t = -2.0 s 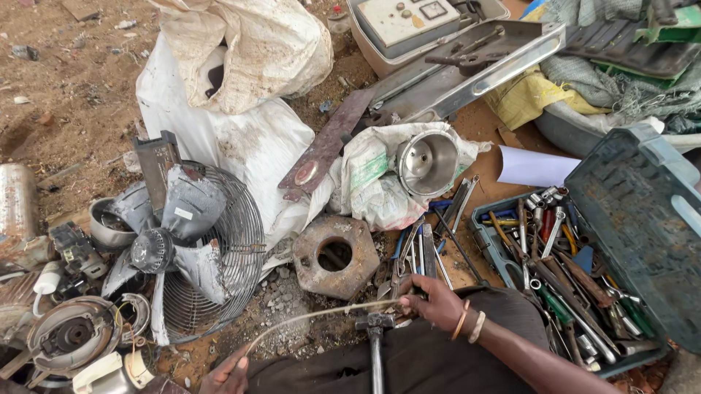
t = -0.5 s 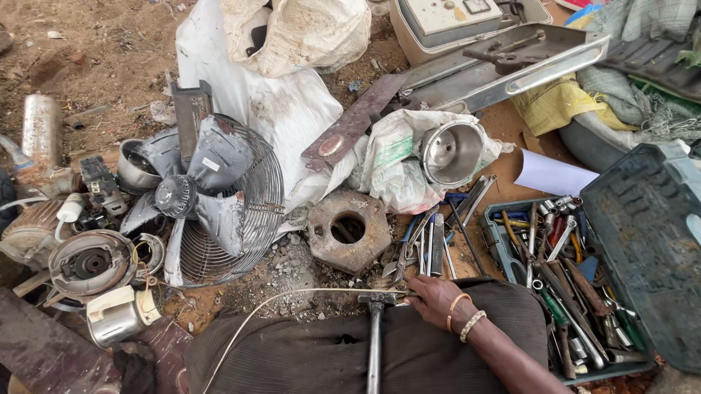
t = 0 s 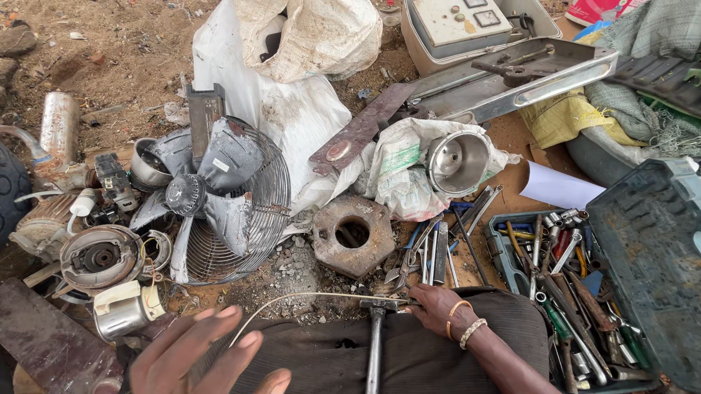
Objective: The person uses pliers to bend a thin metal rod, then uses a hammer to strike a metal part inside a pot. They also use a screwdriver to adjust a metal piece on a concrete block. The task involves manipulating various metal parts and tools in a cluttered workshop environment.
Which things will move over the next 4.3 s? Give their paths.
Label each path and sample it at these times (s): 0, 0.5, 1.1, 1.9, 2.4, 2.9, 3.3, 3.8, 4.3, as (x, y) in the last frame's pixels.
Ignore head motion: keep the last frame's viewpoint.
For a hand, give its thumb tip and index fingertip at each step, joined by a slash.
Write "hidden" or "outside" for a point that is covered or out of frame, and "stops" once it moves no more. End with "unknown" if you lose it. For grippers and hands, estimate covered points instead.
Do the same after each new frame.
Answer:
thin pale metal rod: (280, 298) (270, 306) (206, 321) (259, 374) (297, 343) (298, 343) (296, 342) (294, 346) (295, 349)
small metal fitting: hidden hidden (406, 317) (397, 321) (387, 321) (394, 320) (386, 314) (389, 320) (391, 326)
right hand: (408, 311)/(413, 297) (409, 311)/(413, 298) (397, 319)/(404, 332) (394, 310)/(391, 325) (393, 320)/(386, 327) (387, 332)/(388, 328) (390, 300)/(382, 327) (385, 332)/(378, 322) (387, 339)/(384, 335)

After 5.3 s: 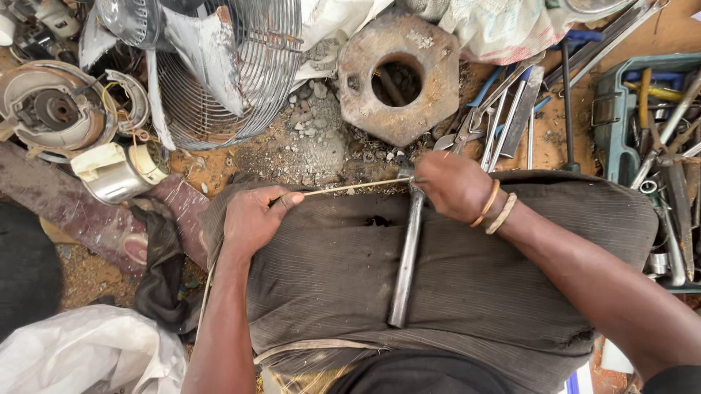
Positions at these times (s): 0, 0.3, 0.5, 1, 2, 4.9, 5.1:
thin pale metal rod: (312, 194) (313, 189) (313, 194) (314, 192) (308, 183) (349, 188) (325, 183)
small metal fitting: (428, 166) (429, 162) (424, 178) (421, 174) (420, 156) (415, 151) (415, 151)
left hand: (302, 199)/(293, 198) (302, 195)/(292, 193) (303, 198)/(296, 196) (304, 198)/(295, 196) (294, 190)/(283, 186) (306, 160)/(295, 167) (297, 186)/(288, 190)
right hand: (416, 184)/(420, 170) (433, 159)/(417, 181) (431, 163)/(417, 180) (426, 178)/(422, 177) (422, 165)/(425, 156) unknown

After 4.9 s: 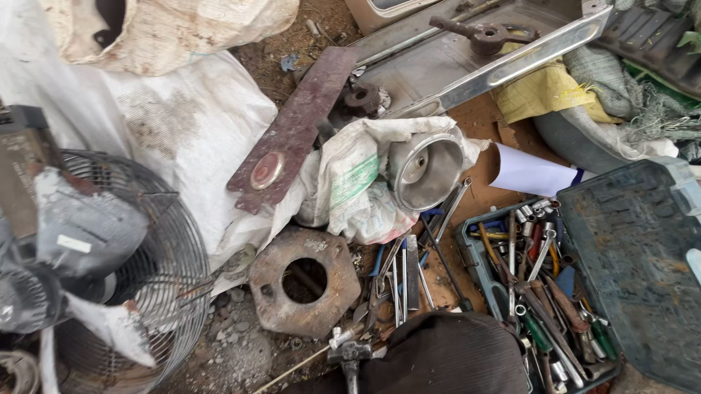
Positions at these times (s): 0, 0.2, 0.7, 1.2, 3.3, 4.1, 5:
thin pale metal rod: (290, 370) (264, 376) (240, 377) (241, 378) (272, 352) (370, 374) (305, 345)
left hand: (239, 357)/(229, 365) (233, 393)/outside (233, 388)/(221, 383) (229, 391)/(218, 385) (254, 365)/(248, 364) outside (272, 381)/(241, 309)

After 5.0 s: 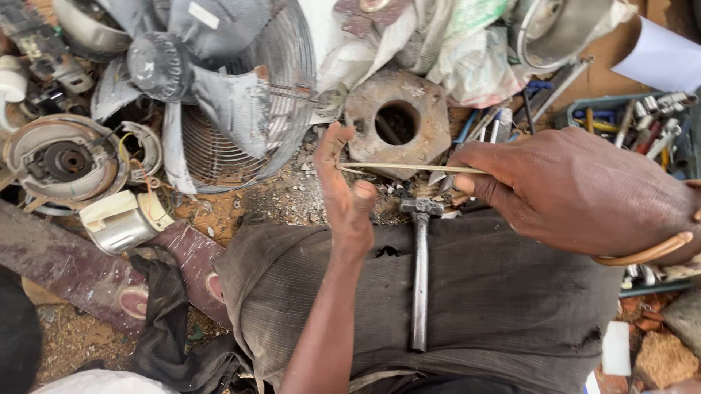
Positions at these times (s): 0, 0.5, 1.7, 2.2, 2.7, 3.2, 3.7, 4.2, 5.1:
thin pale metal rod: (405, 166) (355, 179) (312, 227) (308, 229) (264, 233) (301, 173) (299, 163) (324, 198) outside
left hand: (371, 188)/(337, 134) (327, 170)/(274, 144) (321, 200)/(275, 209) (313, 201)/(271, 209) (291, 194)/(195, 176) (328, 172)/(281, 126) (314, 147)/(316, 133) (303, 245)/(293, 181) (374, 331)/(362, 327)
right hand: (465, 197)/(466, 171) (357, 217)/(352, 168) (331, 224)/(310, 190) (335, 228)/(319, 192) (314, 229)/(285, 167) (360, 173)/(362, 137) (365, 176)/(382, 173) (382, 230)/(370, 181) (417, 250)/(413, 237)

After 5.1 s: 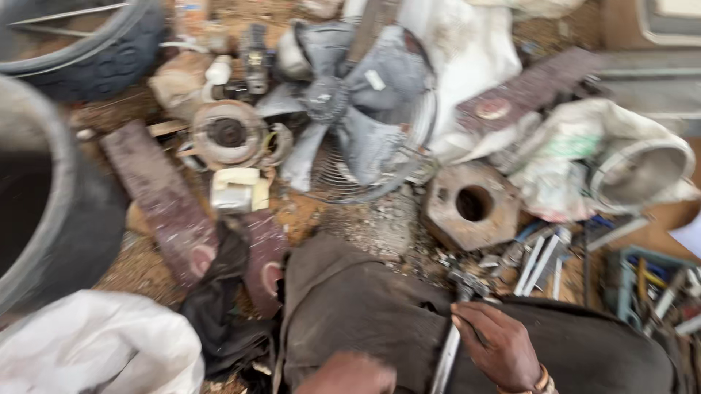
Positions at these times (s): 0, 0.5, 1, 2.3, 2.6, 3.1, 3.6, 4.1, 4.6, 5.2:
round steel pot: (642, 175) (642, 175) (642, 175) (487, 210) (495, 209) stops
thick rusty punch: hidden hidden hidden hidden hidden hidden hidden (655, 352) (692, 374) (536, 301)
left hand: (393, 384)/(381, 375) outside (436, 234)/(433, 227) (422, 227)/(419, 226) (401, 220)/(399, 218) (380, 219)/(381, 216) (377, 221)/(375, 217) (379, 222)/(379, 219) (379, 219)/(380, 218) (465, 313)/(468, 281)
right hand: (458, 323)/(457, 310) (446, 348)/(446, 338) (495, 295)/(499, 283) (472, 261)/(465, 244) (471, 307)/(472, 297) outside (644, 385)/(648, 393) (645, 364)/(655, 358) outside (517, 306)/(531, 291)

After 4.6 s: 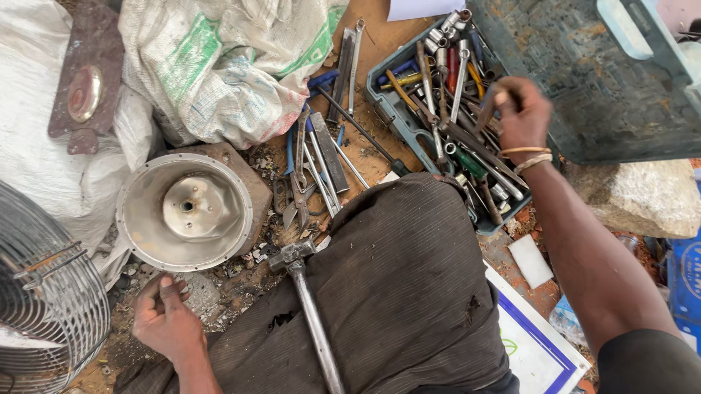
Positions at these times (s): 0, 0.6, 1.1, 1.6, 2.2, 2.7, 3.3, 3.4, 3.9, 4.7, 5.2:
steel-handled hammer: (311, 315) (311, 315) (311, 315) (311, 315) (311, 315) (311, 315) (311, 315) (318, 312) (335, 300) (341, 296) (342, 296)
thick rusty punch: (487, 109) (295, 269) (267, 254) (387, 118) (407, 108) stops
rusty tapered punch: (490, 123) (490, 123) (490, 123) (490, 123) (504, 104) (295, 238) (151, 220) (138, 207) (171, 201) (181, 198) (169, 201)
left hand: (169, 279)/(169, 275) (292, 297)/(269, 267) (282, 263)/(268, 245) (397, 108)/(395, 110) (325, 243)/(320, 234) (350, 265)/(346, 241) (188, 212)/(183, 191) (172, 205)/(167, 177) (209, 199)/(189, 179) (219, 200)/(205, 187) (212, 198)/(197, 186)
right hand: (498, 95)/(497, 83) (300, 272)/(293, 250) (474, 108)/(483, 92) (479, 129)/(487, 111) (505, 109)/(509, 103) (350, 224)/(350, 213) (321, 329)/(324, 308) (327, 354)/(324, 313) (348, 328)/(340, 269) (352, 315)/(341, 268) (330, 283)/(319, 276)

